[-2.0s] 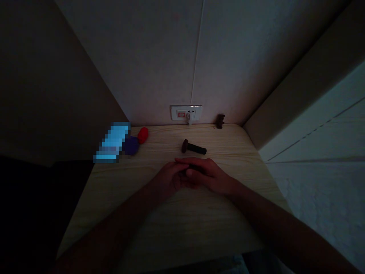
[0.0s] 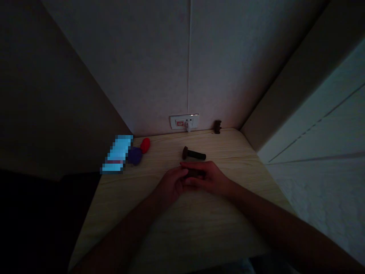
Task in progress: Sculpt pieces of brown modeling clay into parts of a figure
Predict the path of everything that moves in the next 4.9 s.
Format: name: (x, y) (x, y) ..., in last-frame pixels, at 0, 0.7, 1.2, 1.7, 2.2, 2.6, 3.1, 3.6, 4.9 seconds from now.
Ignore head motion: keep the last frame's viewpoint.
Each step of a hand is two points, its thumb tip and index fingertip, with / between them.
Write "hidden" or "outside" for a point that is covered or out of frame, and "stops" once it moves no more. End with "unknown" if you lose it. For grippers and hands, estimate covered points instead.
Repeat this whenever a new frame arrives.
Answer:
left hand: (189, 170)/(195, 169) (192, 171)/(193, 165) (191, 170)/(192, 163) (191, 169)/(192, 163) (193, 173)/(192, 163) (192, 172)/(192, 164) (191, 169)/(192, 163) (189, 168)/(190, 162) (198, 181)/(196, 175)
right hand: (186, 185)/(180, 165) (188, 180)/(184, 172) (188, 190)/(185, 173) (187, 188)/(185, 173) (188, 189)/(184, 172) (188, 181)/(182, 171) (189, 182)/(183, 172) (191, 182)/(190, 171) (186, 197)/(179, 167)

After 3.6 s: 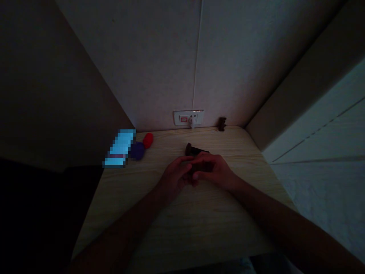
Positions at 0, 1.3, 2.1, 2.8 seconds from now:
lump of brown modeling clay: (201, 167) (199, 175) (206, 174) (194, 163)
left hand: (193, 164)/(193, 159) (201, 178)/(199, 172) (204, 181)/(201, 184) (198, 168)/(197, 164)
right hand: (194, 179)/(193, 168) (188, 194)/(183, 163) (191, 184)/(196, 177) (195, 167)/(193, 162)

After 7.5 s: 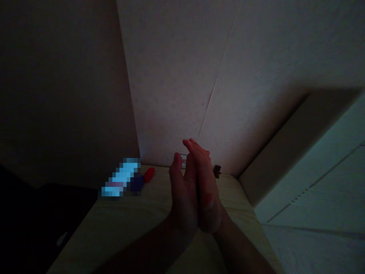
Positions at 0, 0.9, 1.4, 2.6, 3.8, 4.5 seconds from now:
left hand: (182, 152)/(202, 143) (205, 175)/(203, 142) (195, 165)/(198, 139) (196, 158)/(219, 156) (189, 154)/(214, 151) (186, 154)/(208, 147)
right hand: (207, 197)/(188, 147) (236, 172)/(207, 138) (234, 174)/(209, 137) unknown

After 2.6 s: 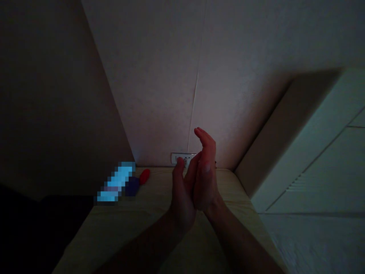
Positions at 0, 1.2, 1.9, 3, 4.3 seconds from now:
left hand: (183, 156)/(207, 152) (177, 153)/(202, 147) (172, 153)/(194, 144) (177, 155)/(195, 149) (165, 160)/(175, 143)

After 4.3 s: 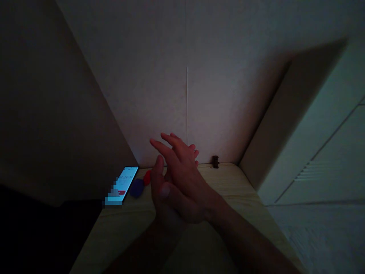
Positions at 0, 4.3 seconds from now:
left hand: (159, 160)/(169, 143) (162, 148)/(180, 139)
right hand: (152, 183)/(152, 144) (118, 219)/(128, 170)

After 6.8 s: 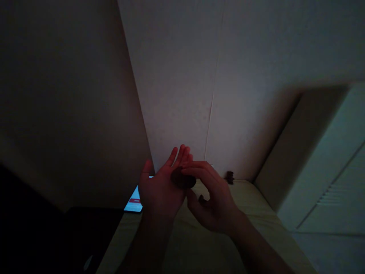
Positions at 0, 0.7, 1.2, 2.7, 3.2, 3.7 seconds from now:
lump of brown modeling clay: (184, 178) (184, 186) hidden hidden hidden (207, 204)
left hand: (152, 157)/(176, 148) (169, 156)/(191, 149) (192, 167)/(214, 162) (186, 167)/(216, 167) unknown
right hand: (189, 192)/(180, 174) (199, 193)/(187, 177) (200, 185)/(184, 163) (189, 176)/(195, 196) unknown

